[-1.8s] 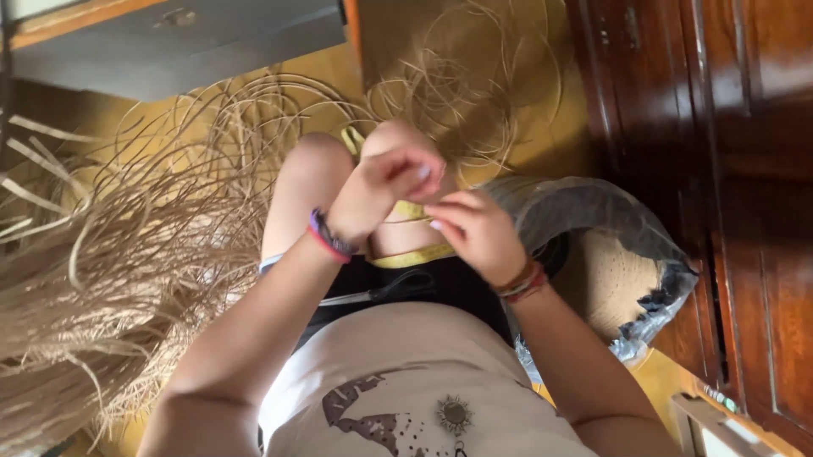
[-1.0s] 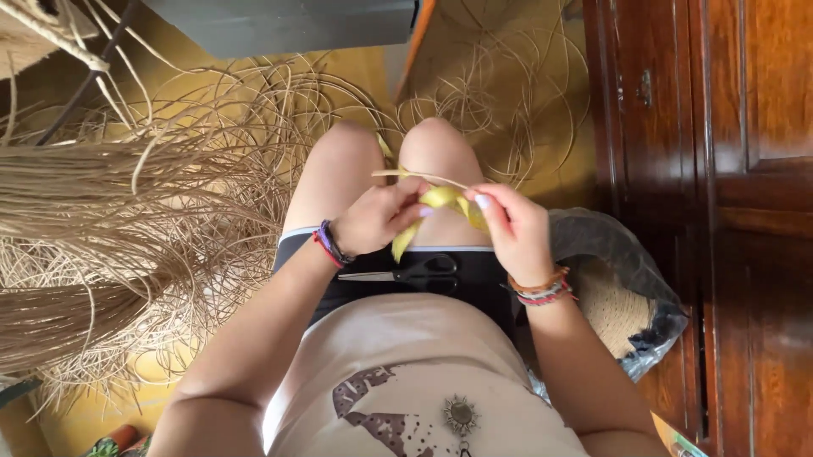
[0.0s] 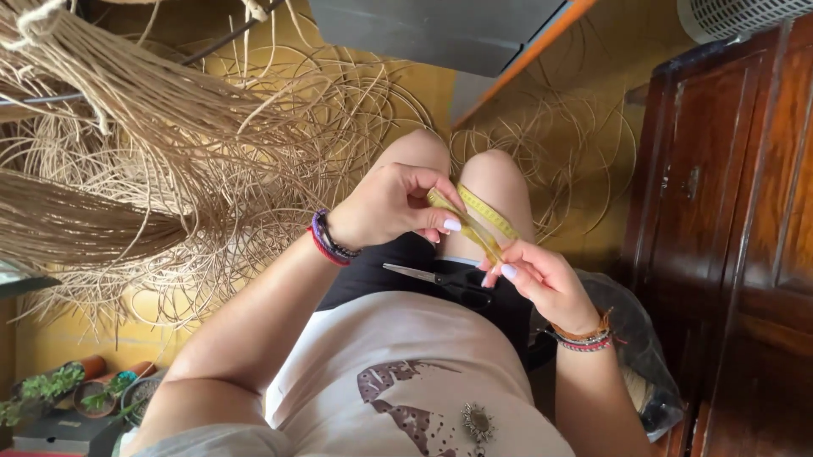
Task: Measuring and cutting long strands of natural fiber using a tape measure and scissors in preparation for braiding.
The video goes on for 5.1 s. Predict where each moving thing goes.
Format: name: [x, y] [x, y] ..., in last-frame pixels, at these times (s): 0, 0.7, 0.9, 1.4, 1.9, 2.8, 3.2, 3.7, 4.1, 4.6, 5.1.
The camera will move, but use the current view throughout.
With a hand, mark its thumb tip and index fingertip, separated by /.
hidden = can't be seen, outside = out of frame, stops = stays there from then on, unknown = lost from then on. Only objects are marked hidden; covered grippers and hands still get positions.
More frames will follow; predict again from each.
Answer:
yellow tape measure: [474, 226] [479, 217] [474, 215] [486, 262] [525, 251] [429, 212] [499, 251] [485, 248] [491, 259] [534, 275] [511, 272]
long tan fiber strand: [476, 231] [471, 213] [466, 213] [470, 254] [519, 243] [513, 263] [491, 242] [476, 239] [462, 261] [522, 269] [503, 262]
left hand: [455, 225]/[460, 206] [426, 173]/[423, 174] [382, 146]/[375, 147] [357, 171]/[335, 158] [491, 237]/[491, 230] [519, 269]/[513, 263] [425, 217]/[425, 216] [375, 197]/[378, 199] [404, 211]/[418, 176] [508, 265]/[500, 264] [485, 258]/[484, 257]
right hand: [502, 263]/[494, 271] [528, 268]/[517, 256] [572, 286]/[556, 288] [600, 300]/[591, 309] [580, 273]/[563, 263] [534, 277]/[522, 276] [561, 272]/[546, 272] [567, 281]/[553, 278] [559, 285]/[546, 286] [552, 279]/[532, 277] [526, 274]/[512, 274]

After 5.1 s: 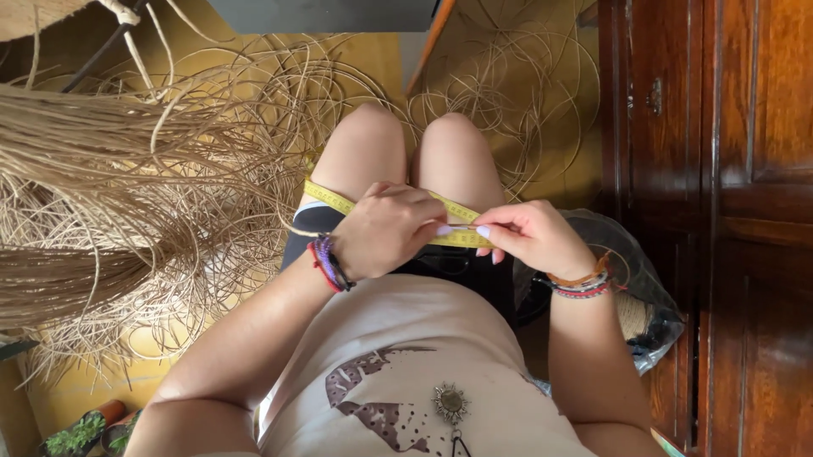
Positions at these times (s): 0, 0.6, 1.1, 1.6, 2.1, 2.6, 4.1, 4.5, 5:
yellow tape measure: [460, 236] [333, 174] stops
long tan fiber strand: [461, 226] [462, 223] [446, 225] [457, 210] [400, 145] [480, 211] [464, 205] [463, 164] [424, 157]
left hand: [439, 227]/[440, 225] [471, 208]/[473, 197] [467, 206]/[479, 189] [452, 190]/[462, 187] [203, 69]/[214, 65] [438, 217]/[456, 206] [426, 218]/[415, 223] [454, 187]/[454, 203] [390, 110]/[420, 139]
right hand: [488, 232]/[475, 236] [471, 210]/[447, 215] [456, 202]/[450, 237] [467, 220]/[456, 242] [571, 217]/[561, 222] [510, 221]/[504, 217] [499, 204]/[495, 205] [485, 172]/[477, 166] [449, 193]/[435, 168]

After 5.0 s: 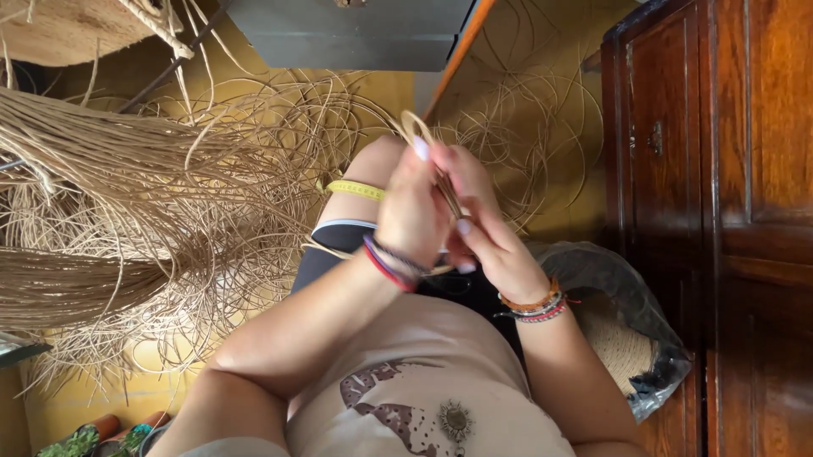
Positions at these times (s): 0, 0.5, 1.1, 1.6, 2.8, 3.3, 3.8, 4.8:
yellow tape measure: [360, 190] [360, 190] [360, 190] [360, 190] [360, 190] [360, 190] [434, 218] [451, 226]
long tan fiber strand: [442, 184] [460, 153] [465, 185] [476, 215] [457, 200] [412, 170] [397, 147] [442, 146]
left hand: [413, 140]/[440, 167] [346, 163]/[341, 171] [338, 170]/[341, 161] [426, 220]/[432, 212] [386, 201]/[391, 196] [364, 185]/[357, 165] [384, 205]/[378, 190] [396, 223]/[409, 230]
right hand: [463, 218]/[450, 194] [560, 226]/[557, 241] [580, 229]/[579, 244] [527, 229]/[519, 232] [519, 211]/[507, 218] [483, 197]/[477, 205] [482, 195]/[476, 201] [535, 199]/[525, 200]

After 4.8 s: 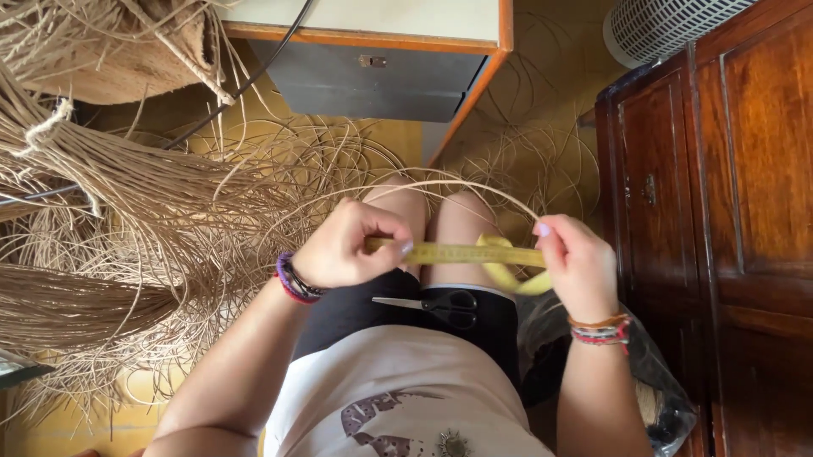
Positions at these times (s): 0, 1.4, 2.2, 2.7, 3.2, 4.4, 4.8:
yellow tape measure: [464, 254] [480, 260] [471, 259] [468, 251] [467, 252] [469, 250] [463, 242]
long tan fiber strand: [451, 183] [428, 203] [427, 202] [413, 210] [409, 208] [469, 242] [463, 215]
left hand: [409, 252]/[421, 259] [407, 250]/[407, 242] [454, 267]/[456, 257] [461, 244]/[462, 244] [456, 235]/[452, 235] [427, 232]/[420, 230] [383, 202]/[383, 195]
right hand: [537, 235]/[528, 235] [534, 261]/[523, 258] [493, 246]/[483, 242] [477, 243]/[462, 229] [482, 254]/[472, 233] [536, 265]/[523, 265] [557, 267]/[545, 264]

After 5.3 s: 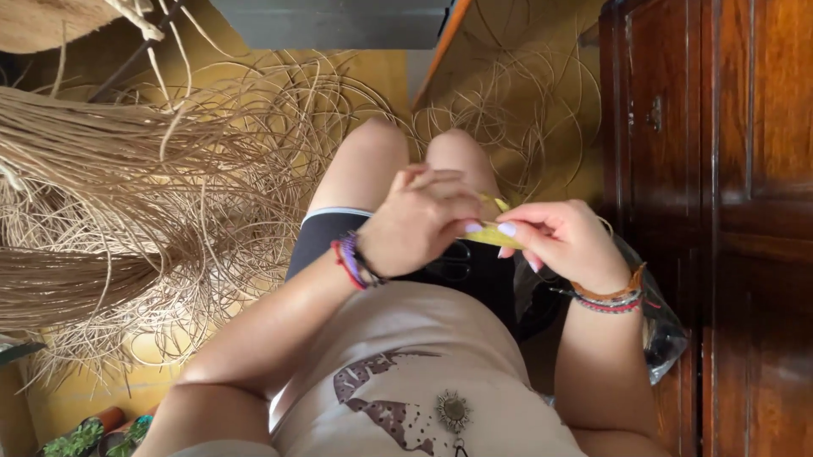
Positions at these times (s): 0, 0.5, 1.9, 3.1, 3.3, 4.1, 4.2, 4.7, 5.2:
yellow tape measure: [489, 234] [461, 233] [452, 228] [474, 206] stops
black-handled scissors: [422, 262] [422, 262] [422, 262] [422, 262] [412, 258] [441, 210] [438, 212] [438, 228] [492, 222]
long tan fiber strand: [489, 223] [465, 220] [452, 213] [437, 196] [425, 178] [432, 196] [434, 201] [393, 147] [506, 198]
left hand: [473, 227]/[477, 219] [394, 211]/[390, 209] [364, 199]/[353, 204] [423, 204]/[421, 204] [409, 188]/[412, 186] [424, 205]/[424, 226] [425, 213]/[415, 244] [397, 160]/[403, 188] [503, 204]/[502, 204]
right hand: [512, 228]/[499, 232] [549, 238]/[536, 245] [558, 245]/[540, 249] [449, 266]/[435, 246] [449, 268]/[432, 243] [448, 256]/[454, 252] [447, 254]/[452, 258] [448, 272]/[445, 227] [476, 238]/[472, 222]

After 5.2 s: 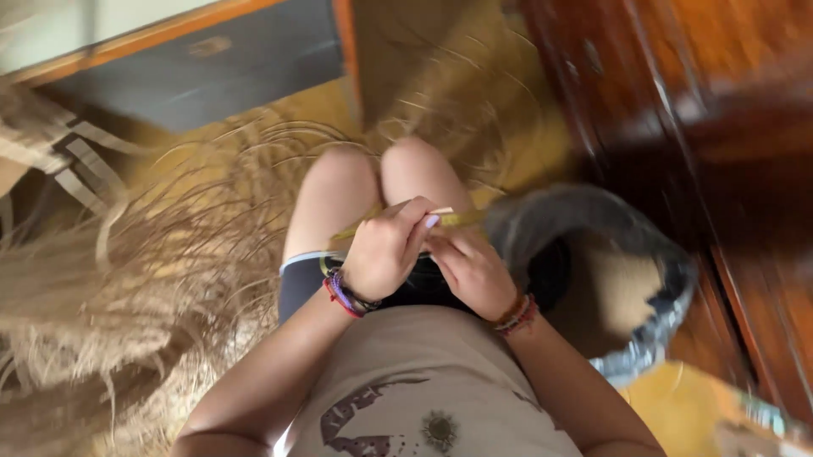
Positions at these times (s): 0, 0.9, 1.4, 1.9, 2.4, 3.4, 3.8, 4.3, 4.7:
long tan fiber strand: [438, 212] [545, 237] [546, 218] [513, 151] [497, 256] [356, 175] [408, 214] [391, 207] [388, 208]
long tan fiber strand: hidden [582, 227] [596, 237] outside [510, 90] [339, 152] [292, 182] [261, 233] [243, 236]
left hand: [437, 218]/[437, 218] [540, 235]/[537, 237] [539, 217]/[543, 218] [511, 161]/[518, 178] [484, 256]/[490, 265] [384, 180]/[399, 205] [366, 175]/[385, 195] [353, 182]/[377, 176] [360, 189]/[384, 180]
right hand: [433, 253]/[426, 239] [482, 266]/[475, 258] [499, 258]/[498, 251] [521, 217]/[513, 190] [504, 147]/[460, 136] [457, 177]/[445, 181] [445, 206]/[438, 211] [430, 225]/[428, 233] [430, 232]/[428, 240]

